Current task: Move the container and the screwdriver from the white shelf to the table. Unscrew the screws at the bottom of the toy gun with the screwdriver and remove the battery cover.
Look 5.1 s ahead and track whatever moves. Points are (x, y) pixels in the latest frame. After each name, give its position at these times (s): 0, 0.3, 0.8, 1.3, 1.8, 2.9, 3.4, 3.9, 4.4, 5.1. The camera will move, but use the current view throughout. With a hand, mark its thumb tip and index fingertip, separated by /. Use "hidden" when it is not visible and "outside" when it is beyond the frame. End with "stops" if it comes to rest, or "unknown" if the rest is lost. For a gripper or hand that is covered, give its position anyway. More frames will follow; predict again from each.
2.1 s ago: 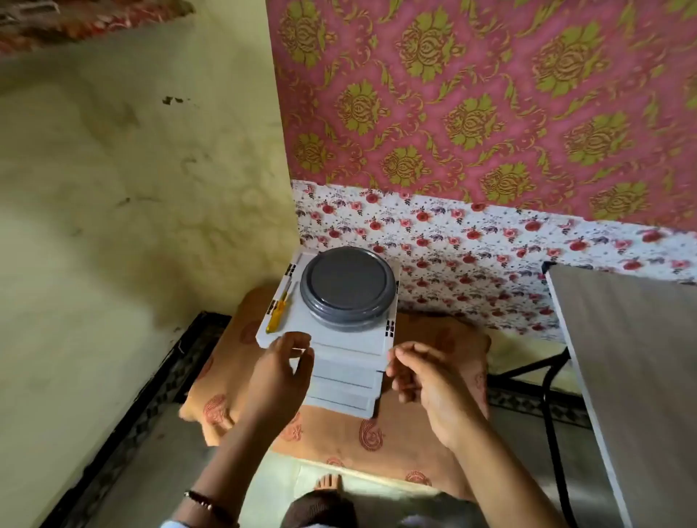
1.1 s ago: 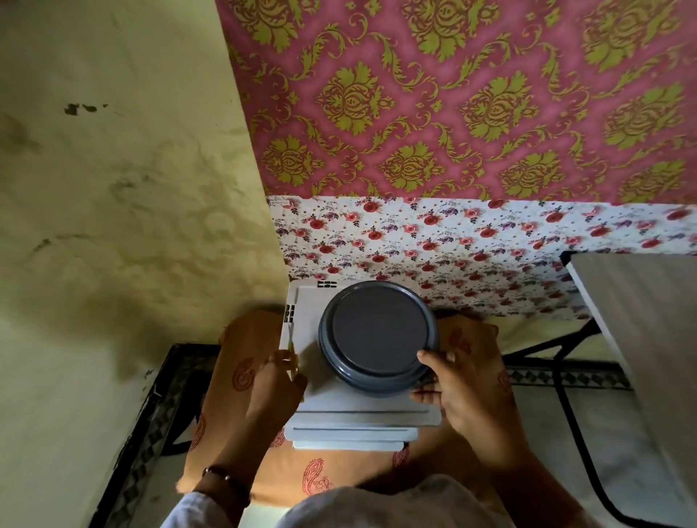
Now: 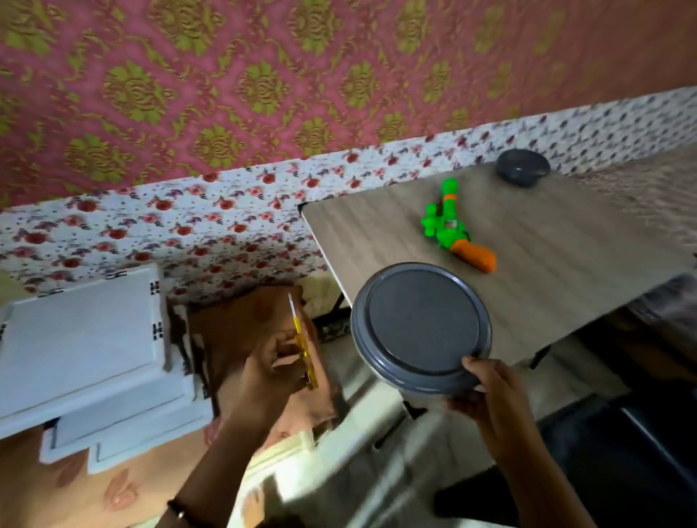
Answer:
large round dark gray container: (421, 329) (460, 321) (453, 267) (474, 234) (555, 221) (549, 203) stops
yellow screwdriver: (303, 343) (344, 326) (366, 278) (412, 224) (518, 195) (468, 205) (421, 219) (469, 216) (502, 230) (519, 230)
left hand: (305, 367)/(305, 343) (342, 348)/(338, 327) (362, 294)/(363, 280) (409, 236)/(402, 224) (504, 214)/(506, 198) (460, 221)/(463, 206) (418, 222)/(417, 218) (462, 216)/(464, 215) (503, 224)/(475, 221) (460, 242)/(460, 251)
right hand: (462, 361)/(470, 370) (498, 354)/(500, 357) (489, 289)/(494, 295) (514, 243)/(516, 249) (597, 221)/(590, 230) (529, 219)/(530, 219) (488, 234)/(486, 238) (492, 231)/(489, 237) (497, 227)/(493, 234) (508, 231)/(515, 231)

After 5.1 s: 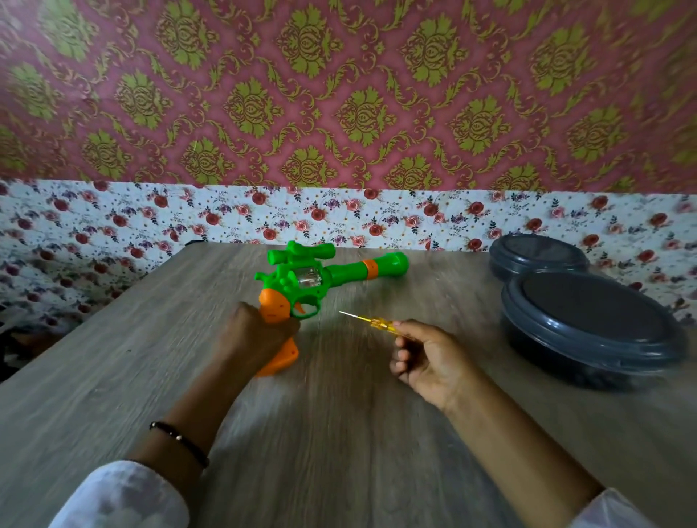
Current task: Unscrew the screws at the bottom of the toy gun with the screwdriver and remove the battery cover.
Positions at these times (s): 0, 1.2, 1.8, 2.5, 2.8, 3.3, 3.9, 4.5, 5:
yellow screwdriver: (383, 326) (356, 325) (353, 330) (347, 330) (348, 331) (344, 333) (342, 340) stops
green and orange toy gun: (308, 283) (330, 272) (332, 271) stops
left hand: (291, 322)/(274, 334) (292, 284)/(308, 284) (295, 283)/(316, 292) (296, 283)/(313, 289) (300, 283)/(317, 282) (299, 284)/(315, 281) (300, 283)/(311, 280) (296, 282)/(312, 283) (302, 282)/(313, 280)
right hand: (388, 329)/(393, 330) (363, 319)/(353, 325) (357, 326)/(347, 325) (352, 321)/(351, 335) (344, 328)/(349, 331) (337, 337)/(340, 332) (333, 336)/(346, 332) (339, 338)/(361, 345) (348, 320)/(363, 340)

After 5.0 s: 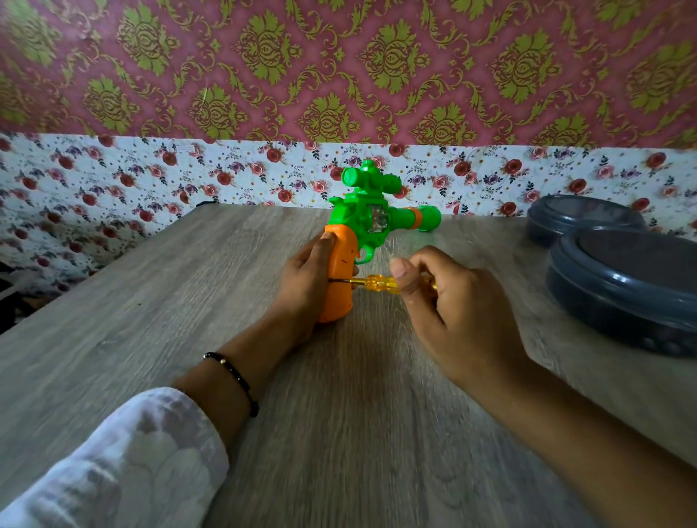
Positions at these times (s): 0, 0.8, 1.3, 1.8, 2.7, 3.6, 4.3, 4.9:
right hand: (394, 259)/(406, 288) (391, 267)/(411, 303) (379, 279)/(388, 290) (377, 291)/(366, 283) (376, 291)/(374, 283) (373, 284)/(388, 294) (368, 281)/(378, 281) (371, 292)/(378, 290)

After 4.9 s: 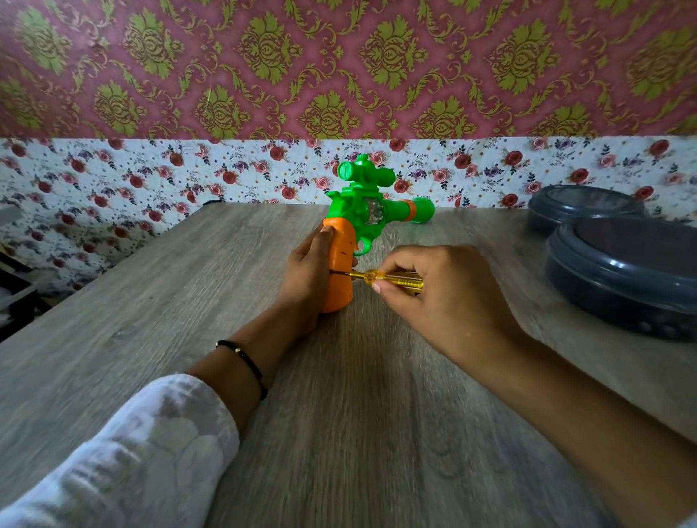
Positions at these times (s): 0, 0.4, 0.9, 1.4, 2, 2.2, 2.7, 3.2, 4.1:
left hand: (324, 225)/(334, 226) (329, 227)/(342, 226) (329, 226)/(343, 227) (330, 227)/(345, 224) (338, 227)/(345, 213) (336, 228)/(344, 216) (331, 226)/(341, 219) stops
right hand: (369, 279)/(376, 278) (378, 281)/(372, 270) (382, 266)/(400, 294) (370, 293)/(384, 282) (385, 274)/(398, 308) (372, 281)/(394, 297) (379, 300)/(387, 283) (376, 264)/(401, 288) (371, 272)/(396, 291)

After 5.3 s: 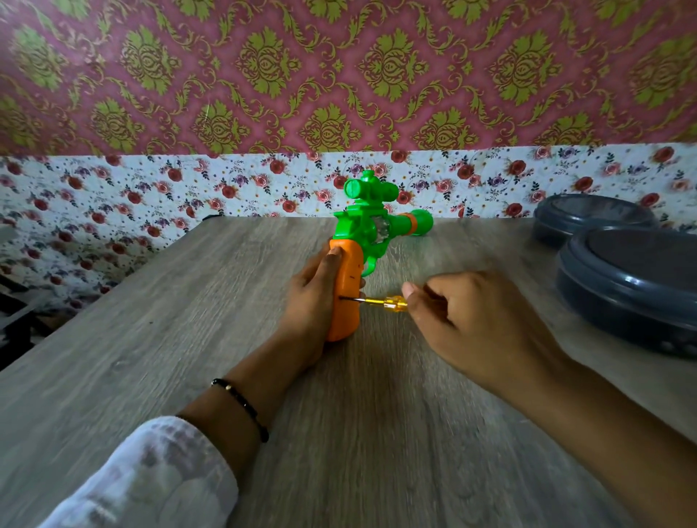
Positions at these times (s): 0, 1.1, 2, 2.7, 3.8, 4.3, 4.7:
yellow screwdriver: (394, 304) (392, 293) (398, 296) (395, 298) (397, 297) (397, 286) (396, 289)
right hand: (399, 284)/(451, 326) (385, 288)/(404, 282) (403, 279)/(413, 295) (390, 290)/(406, 300) (420, 263)/(444, 310) (399, 277)/(401, 278) (399, 281)/(399, 283)

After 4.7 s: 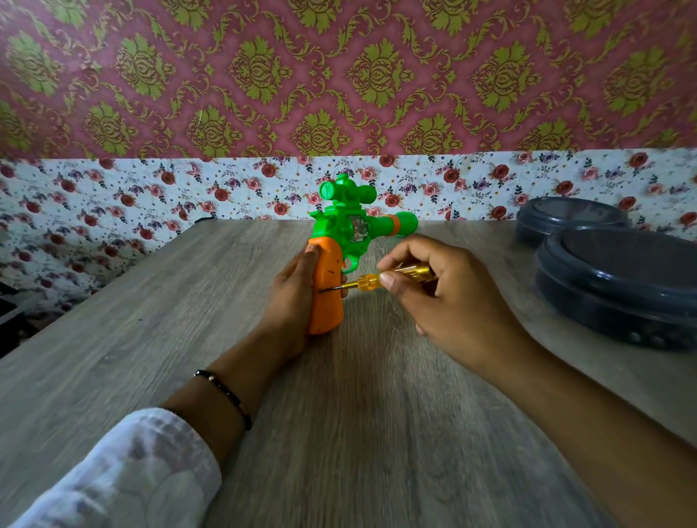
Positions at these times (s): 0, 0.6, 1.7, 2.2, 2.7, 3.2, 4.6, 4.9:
yellow screwdriver: (376, 281) (374, 282) (373, 283) (373, 287) (368, 289) (366, 291) (366, 295) (369, 289)
right hand: (379, 273)/(379, 275) (377, 274)/(384, 280) (376, 280)/(383, 280) (376, 277)/(390, 286) (367, 284)/(388, 287) (368, 279)/(388, 291) (367, 286)/(391, 301) (365, 293)/(370, 287)

